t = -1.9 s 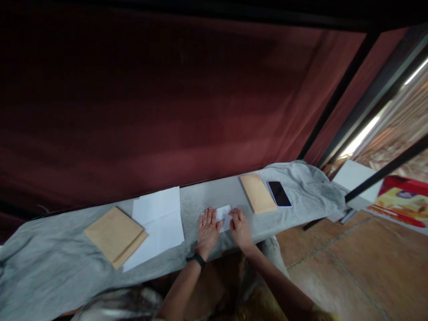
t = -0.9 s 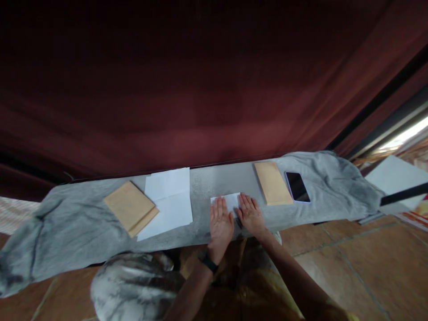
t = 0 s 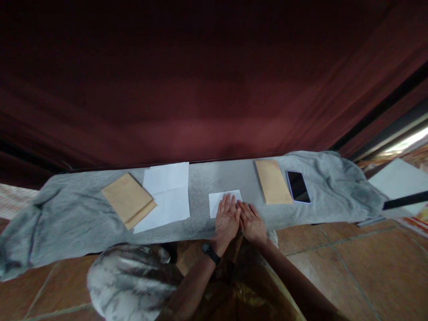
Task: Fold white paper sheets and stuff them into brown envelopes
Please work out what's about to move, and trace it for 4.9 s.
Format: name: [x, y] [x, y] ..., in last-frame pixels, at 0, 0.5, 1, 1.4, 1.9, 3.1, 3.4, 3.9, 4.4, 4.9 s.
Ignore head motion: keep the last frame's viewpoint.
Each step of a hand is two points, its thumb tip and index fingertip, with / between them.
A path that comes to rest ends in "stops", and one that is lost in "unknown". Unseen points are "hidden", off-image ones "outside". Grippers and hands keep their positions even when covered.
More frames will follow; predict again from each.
left hand: [237, 211]/[233, 198] [242, 205]/[238, 193] [225, 210]/[216, 197] [225, 210]/[214, 197] [224, 210]/[214, 198] [234, 209]/[226, 195] unknown
right hand: [240, 220]/[235, 206] [239, 220]/[236, 206] [238, 219]/[236, 206] [244, 224]/[239, 211] [232, 209]/[229, 197] [243, 218]/[238, 207] [243, 217]/[238, 206] [233, 208]/[231, 194] [240, 208]/[238, 194] [239, 207]/[238, 194]

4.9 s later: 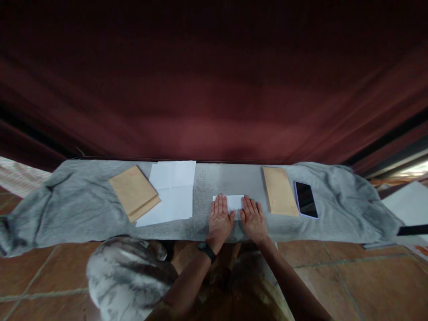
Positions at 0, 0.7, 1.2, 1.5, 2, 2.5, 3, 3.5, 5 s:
left hand: [233, 212]/[226, 197] [226, 211]/[220, 198] [226, 214]/[220, 200] [245, 233]/[243, 215] [239, 242]/[237, 219] [233, 244]/[230, 220] [225, 239]/[222, 217] [245, 221]/[240, 203] [226, 213]/[215, 197]
right hand: [243, 213]/[243, 199] [237, 212]/[239, 199] [242, 213]/[242, 201] [246, 213]/[243, 202] [247, 214]/[244, 202] [246, 214]/[244, 203] [232, 225]/[235, 210] [242, 225]/[240, 209] [238, 213]/[245, 200]

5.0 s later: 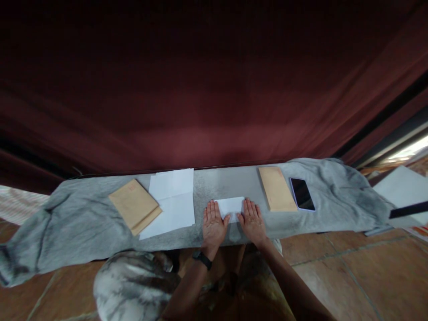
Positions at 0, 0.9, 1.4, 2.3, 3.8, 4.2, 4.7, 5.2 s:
left hand: [227, 215]/[216, 201] [249, 217]/[247, 204] [245, 219]/[247, 206] [232, 240]/[229, 226] [238, 212]/[233, 198] [230, 223]/[224, 207] [233, 213]/[233, 206] [223, 210]/[221, 210]
right hand: [239, 215]/[244, 201] [245, 233]/[242, 220] [246, 233]/[242, 220] [221, 222]/[216, 215] [245, 234]/[240, 221] [249, 218]/[248, 214] [244, 214]/[240, 209] [244, 213]/[245, 203]

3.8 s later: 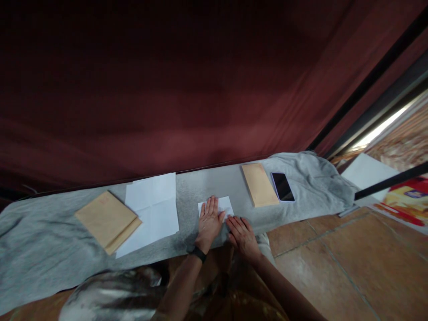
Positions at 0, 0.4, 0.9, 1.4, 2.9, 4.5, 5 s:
left hand: [223, 213]/[218, 200] [217, 225]/[209, 210] [218, 215]/[218, 208] [208, 213]/[206, 213] [208, 223]/[202, 208] [118, 238]/[120, 240] unknown
right hand: [231, 234]/[226, 222] [235, 218]/[234, 214] [228, 214]/[225, 210] [229, 213]/[230, 204] [221, 218]/[223, 204] stops

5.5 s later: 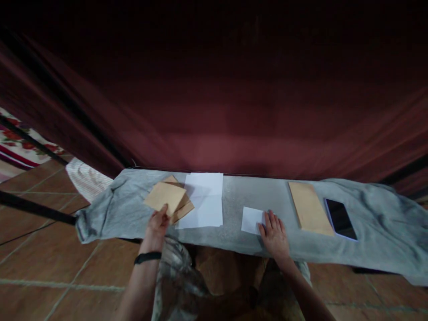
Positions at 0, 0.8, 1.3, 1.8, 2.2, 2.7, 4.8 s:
brown envelope: hidden [229, 220] [244, 224] [250, 228] [250, 227] [252, 233] [242, 232]
right hand: [261, 227]/[265, 214] [250, 229]/[246, 228] [267, 231]/[262, 228] [273, 229]/[270, 230] [281, 232]/[276, 225] [269, 238]/[262, 231] unknown

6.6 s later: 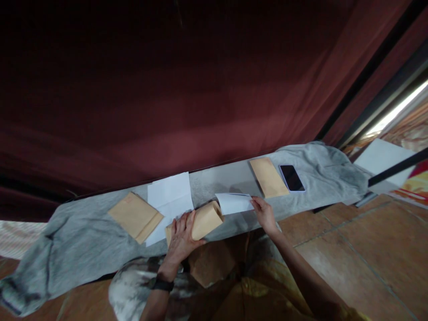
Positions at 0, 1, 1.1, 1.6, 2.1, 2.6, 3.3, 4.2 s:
brown envelope: [195, 225] [211, 219] [212, 220] [212, 220] [221, 200] [222, 200] [222, 196] [223, 195]
left hand: [201, 237]/[194, 212] [215, 234]/[210, 208] [215, 233]/[210, 208] [215, 232]/[212, 208] [218, 216]/[204, 201] [235, 216]/[231, 216] [215, 212]/[214, 206] [220, 219]/[224, 210]
right hand: [251, 203]/[248, 202] [235, 216]/[231, 220] [235, 217]/[231, 220] [237, 213]/[238, 209] [242, 203]/[240, 208] [242, 206]/[240, 209] [242, 211]/[236, 206] [238, 214]/[233, 208]

